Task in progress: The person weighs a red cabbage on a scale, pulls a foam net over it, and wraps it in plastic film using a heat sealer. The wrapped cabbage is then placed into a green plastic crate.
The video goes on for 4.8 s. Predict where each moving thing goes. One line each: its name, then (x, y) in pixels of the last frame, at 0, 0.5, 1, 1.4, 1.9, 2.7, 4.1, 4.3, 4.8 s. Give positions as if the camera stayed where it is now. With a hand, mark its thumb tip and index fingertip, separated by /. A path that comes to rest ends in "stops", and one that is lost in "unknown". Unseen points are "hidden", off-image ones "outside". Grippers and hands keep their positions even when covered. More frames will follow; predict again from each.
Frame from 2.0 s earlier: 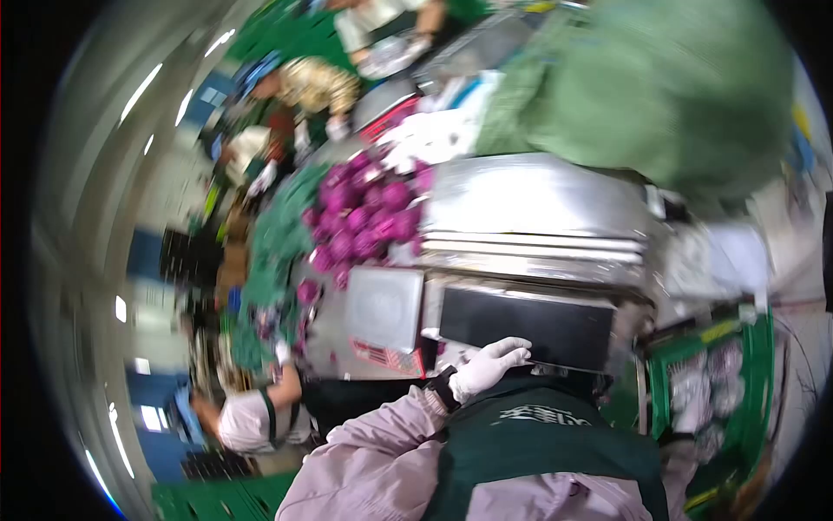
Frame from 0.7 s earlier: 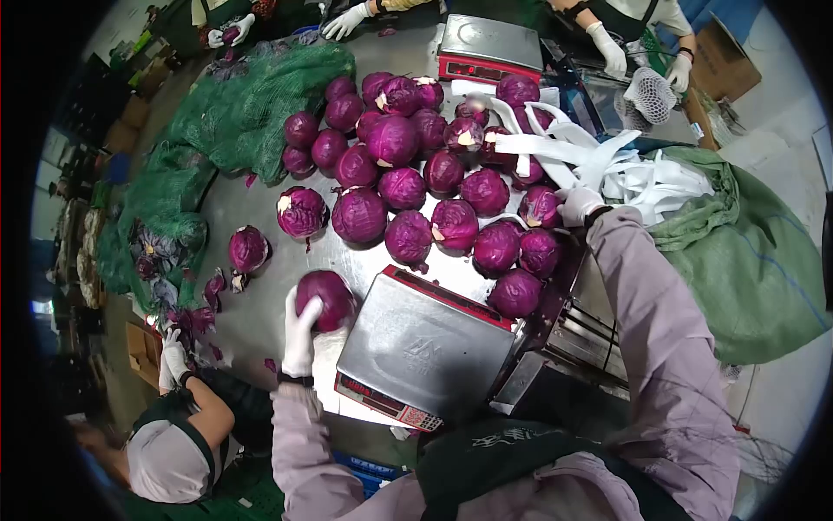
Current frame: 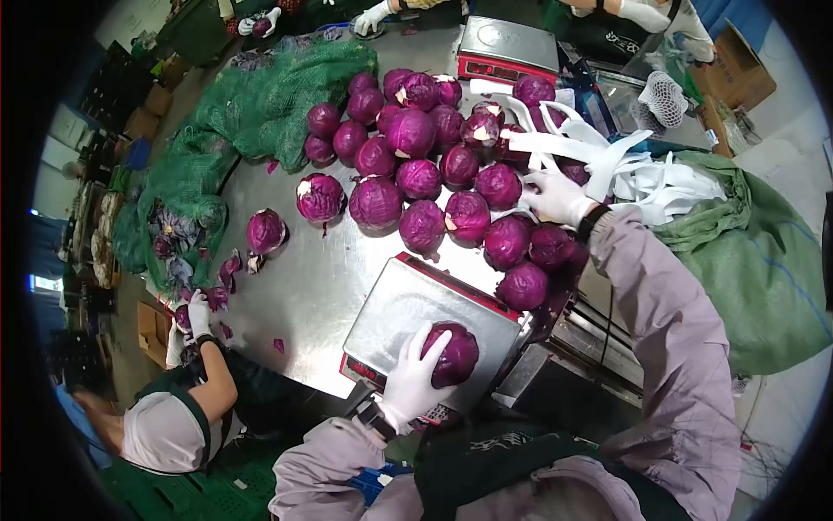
large red cabbage: (448, 353) (346, 241) (360, 256) stops
small round red cabbage: (459, 165) (459, 165) (464, 165) (463, 162) (405, 355) (375, 339) stops
small oval red cabbage: (512, 146) (514, 148) (516, 150) (574, 245) (451, 377) stops
white foam net sleeve: hidden hidden hidden hidden hidden (495, 235) (530, 469) (519, 469) (518, 454)
left hand: (453, 388)/(441, 331) (356, 253)/(322, 229) (462, 166)/(475, 151) (466, 187)/(465, 136) (423, 377)/(386, 343) (412, 370)/(409, 348) (492, 467)/(491, 468) (458, 449)/(469, 454) (510, 461)/(530, 449)
right hand: (527, 194)/(530, 178) (477, 141)/(467, 109) (510, 145)/(511, 128) (584, 253)/(575, 216) (454, 403)/(464, 357) (498, 284)/(500, 268) (520, 456)/(513, 452) (535, 445)/(500, 446) (572, 414)/(555, 417)

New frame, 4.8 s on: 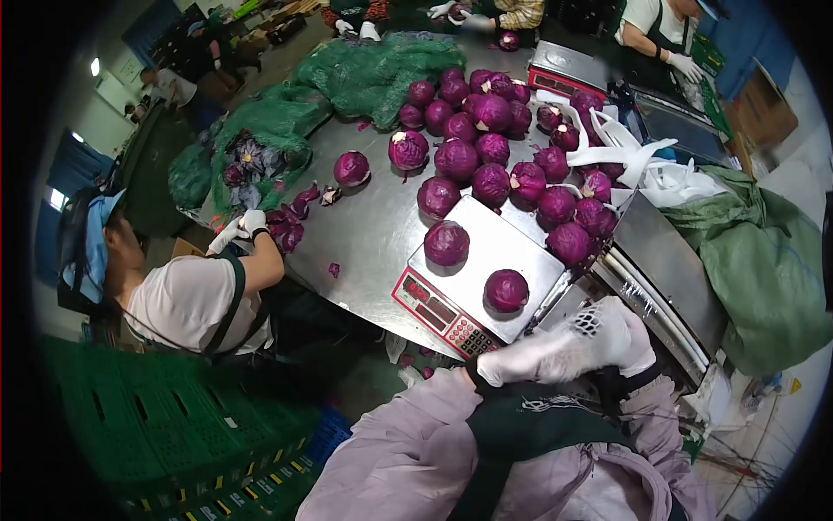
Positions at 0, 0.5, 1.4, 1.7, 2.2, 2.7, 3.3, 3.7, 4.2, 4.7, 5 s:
small round red cabbage: (446, 244) (446, 244) (476, 321) (504, 244) (485, 237) (508, 246) (524, 245) (505, 243) (524, 233) stops
small oval red cabbage: (506, 290) (506, 290) (527, 325) (486, 278) (486, 278) (469, 268) (485, 271) (474, 256) (480, 255) (487, 262) (488, 266)
white foam net sleeve: (566, 345) (497, 298) (503, 321) (488, 258) (473, 243) (495, 244) (516, 245) (493, 247) (519, 237) (521, 237) (515, 242)
left hand: (560, 347)/(577, 344) (462, 265)/(455, 266) (456, 295)/(477, 308) (452, 289)/(474, 297) (454, 280)/(463, 269) (485, 283)/(445, 256) (493, 302)/(468, 236) (473, 250)/(450, 253) (459, 251)/(461, 250) (473, 254)/(475, 253) (450, 250)/(455, 252)
right hand: (614, 304)/(601, 304) (538, 300)/(544, 303) (539, 298)/(521, 296) (524, 297)/(515, 299) (476, 257)/(494, 205) (508, 263)/(516, 222) (481, 250)/(478, 247) (499, 270)/(496, 230) (482, 279)/(485, 227) (498, 286)/(487, 242) (490, 294)/(491, 254)

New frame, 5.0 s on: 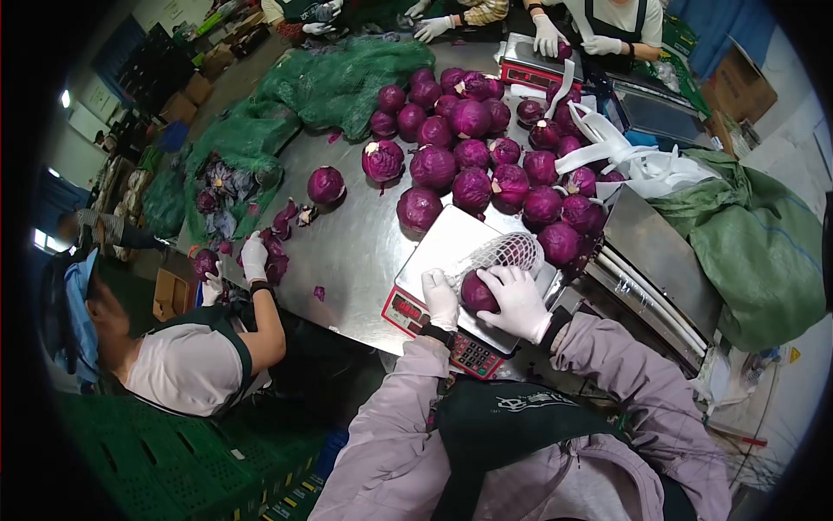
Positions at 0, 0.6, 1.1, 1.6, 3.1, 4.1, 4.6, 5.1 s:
small round red cabbage: (519, 254) (519, 254) (518, 282) (516, 299) (677, 284) (676, 284) (676, 284) (685, 294)
small oval red cabbage: (482, 290) (481, 286) (473, 275) (479, 277) (686, 237) (697, 261) (697, 261) (703, 265)
white foam net sleeve: (505, 255) (499, 260) (493, 283) (494, 294) (676, 260) (688, 271) (688, 271) (697, 277)
clear plastic film sheet: hidden hidden hidden hidden hidden (683, 314) (724, 254) (705, 274)
left hand: (438, 269)/(443, 270) (484, 294)/(458, 282) (475, 278)/(468, 264) (465, 256)/(451, 240) (706, 245)/(701, 223) (654, 299)/(655, 302) (710, 218)/(720, 218) (692, 289)/(694, 270)
right hand: (484, 314)/(482, 273) (495, 298)/(491, 260) (519, 295)/(516, 291) (525, 308)/(538, 269) (692, 274)/(681, 275) (701, 344)/(697, 345) (748, 273)/(751, 253) (710, 300)/(718, 264)

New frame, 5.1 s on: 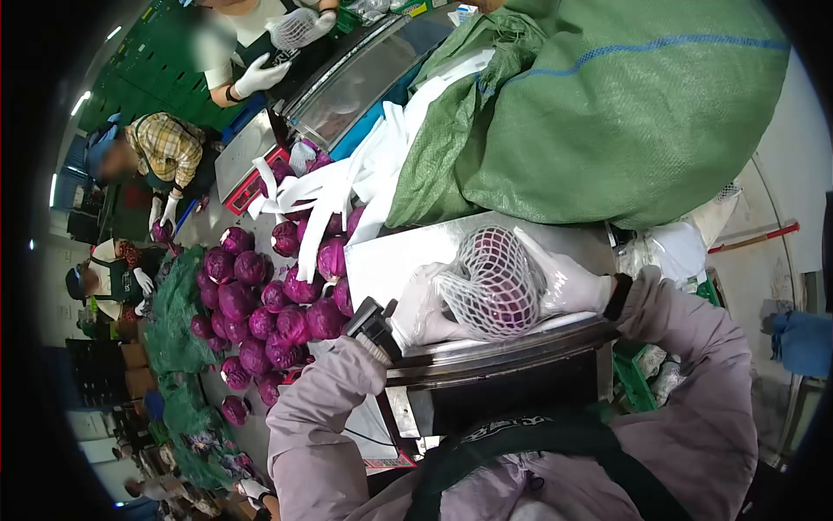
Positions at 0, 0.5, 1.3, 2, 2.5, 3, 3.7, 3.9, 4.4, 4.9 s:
small round red cabbage: (502, 303) (485, 294) (511, 440) (493, 450) (505, 432) (508, 520) (594, 474) (654, 428) (669, 420) (663, 405)
small oval red cabbage: (492, 257) (473, 241) (506, 421) (488, 423) (499, 403) outside (609, 442) (678, 398) (683, 402) (677, 382)
white foam net sleeve: (493, 281) (479, 266) (509, 433) (490, 439) (501, 419) outside (605, 458) (669, 414) (679, 410) (672, 393)
clear plastic film sheet: (493, 281) (479, 263) (509, 438) (489, 443) (499, 423) outside (613, 462) (676, 416) (683, 409) (677, 393)
left hand: (479, 329)/(476, 285) (436, 268)/(429, 274) (446, 462)/(491, 478) (388, 465)/(413, 473) (487, 437)/(498, 437) (506, 511)/(522, 501) (559, 456)/(561, 452) (618, 434)/(612, 435) (631, 402)/(615, 408) (648, 394)/(633, 400)
right hand: (521, 319)/(513, 233) (526, 254)/(519, 224) (566, 414)/(531, 422) (602, 394)/(594, 403) (559, 434)/(560, 434) outside (639, 432)/(614, 433) (690, 413)/(679, 405) (682, 406)/(693, 402) (681, 396)/(678, 388)

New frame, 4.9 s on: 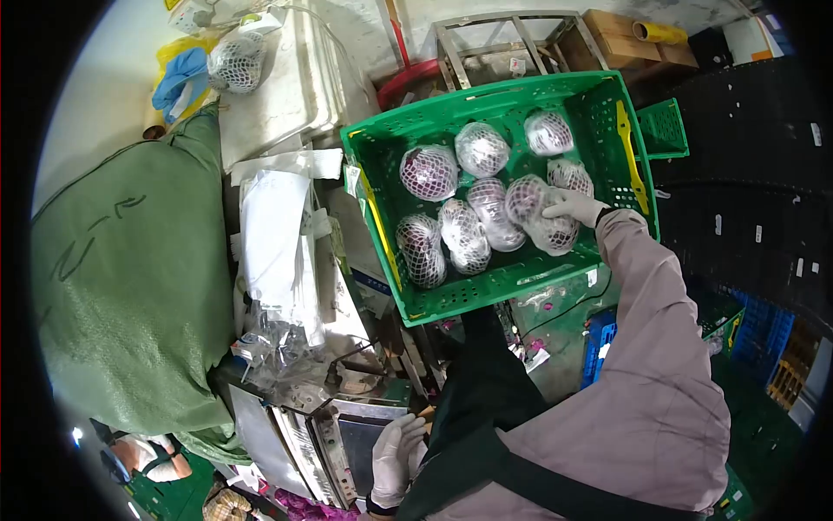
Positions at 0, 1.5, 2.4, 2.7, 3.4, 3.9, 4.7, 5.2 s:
white foam net sleeve: hidden hidden (274, 488) outside outside outside outside outside
left hand: (392, 427)/(409, 417) outside outside outside outside outside outside outside
right hand: (547, 217)/(538, 202) (308, 512)/(299, 504) (299, 496)/(294, 495) outside outside outside outside outside

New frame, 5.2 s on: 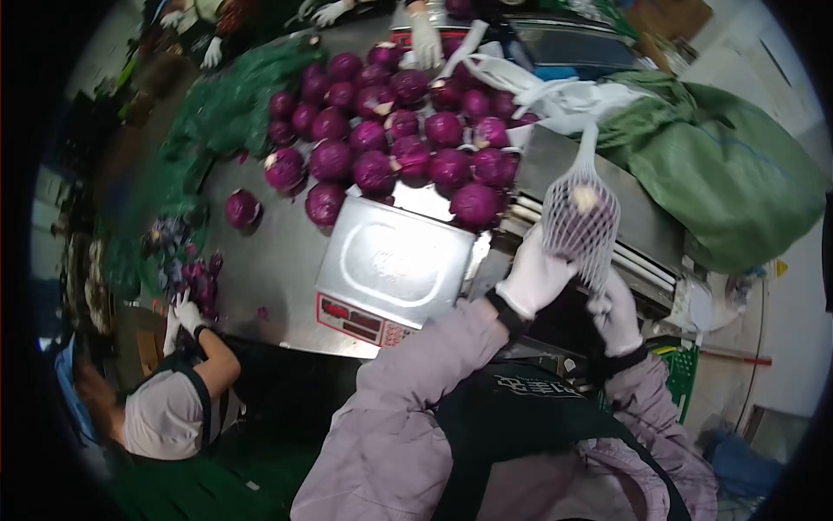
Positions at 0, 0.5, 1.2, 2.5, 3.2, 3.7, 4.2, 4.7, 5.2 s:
red cabbage with white stem: (582, 216) (634, 210) (634, 210) (615, 303) (551, 355) (610, 408) (658, 407) hidden hidden
white foam net sleeve: (582, 216) (633, 212) (633, 212) (613, 304) (550, 355) (607, 408) (657, 407) hidden hidden
clear plastic film sheet: hidden hidden (685, 228) (615, 302) (553, 356) (610, 408) (657, 407) hidden hidden
left hand: (551, 223)/(572, 213) (607, 253)/(600, 262) (648, 216)/(648, 221) (609, 290)/(587, 308) (503, 343)/(504, 346) (661, 381)/(660, 373) (666, 405)/(667, 398) (574, 329)/(572, 324) (509, 311)/(503, 303)
right hand: (601, 272)/(589, 266) (672, 278)/(665, 268) (714, 247)/(707, 238) (636, 317)/(615, 310) (591, 374)/(588, 379) (581, 374)/(572, 366) (664, 411)/(663, 396) (665, 401)/(660, 393) (633, 334)/(629, 326)

